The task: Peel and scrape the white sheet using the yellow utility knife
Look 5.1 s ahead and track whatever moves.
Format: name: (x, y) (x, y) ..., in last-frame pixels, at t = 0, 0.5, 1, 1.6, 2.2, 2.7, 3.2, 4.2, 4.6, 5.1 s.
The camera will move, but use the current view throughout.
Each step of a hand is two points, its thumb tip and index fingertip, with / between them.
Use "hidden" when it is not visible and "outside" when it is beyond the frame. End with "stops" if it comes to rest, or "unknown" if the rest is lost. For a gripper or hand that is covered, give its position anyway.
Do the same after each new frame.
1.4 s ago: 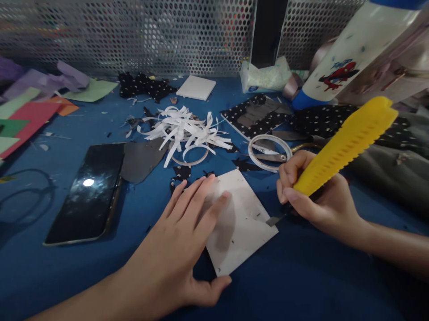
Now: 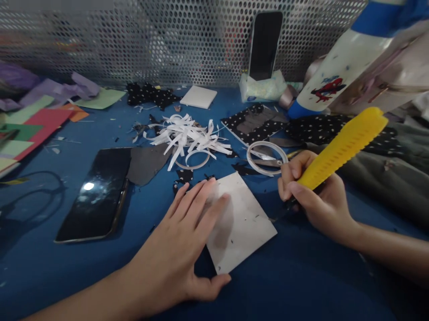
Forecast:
yellow utility knife: (333, 157) (334, 154) (342, 163) (340, 161) (338, 159) (340, 159) (340, 151) (332, 191) (324, 185) (309, 170)
white square sheet: (235, 222) (235, 223) (238, 228) (239, 230) (239, 229) (238, 228) (241, 222) (226, 208) (222, 203) (227, 171)
left hand: (220, 271)/(231, 199) (221, 274)/(230, 201) (220, 280)/(232, 204) (218, 280)/(230, 204) (218, 279)/(230, 203) (219, 278)/(230, 198) (222, 275)/(226, 187) (236, 275)/(194, 165) (235, 281)/(187, 161) (223, 257)/(185, 163)
right hand: (286, 180)/(296, 180) (297, 172)/(298, 176) (298, 171)/(289, 172) (295, 170)/(286, 171) (294, 171)/(287, 171) (293, 170)/(287, 172) (294, 170)/(290, 172) (316, 214)/(276, 234) (309, 203)/(265, 213) (299, 158)/(272, 165)

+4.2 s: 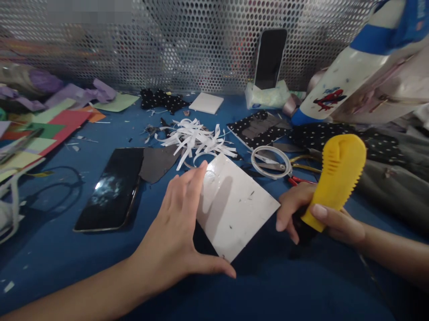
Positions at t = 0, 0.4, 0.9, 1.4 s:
yellow utility knife: (330, 191) (323, 185) (309, 172) (305, 169)
white square sheet: (232, 205) (229, 200) (234, 171) (238, 172)
left hand: (240, 269)/(204, 164) (239, 272)/(198, 161) (229, 248)/(197, 162) (214, 226)/(198, 163)
right hand: (315, 210)/(278, 230) (309, 202)/(269, 211) (300, 161)/(275, 167) (297, 156)/(268, 151)

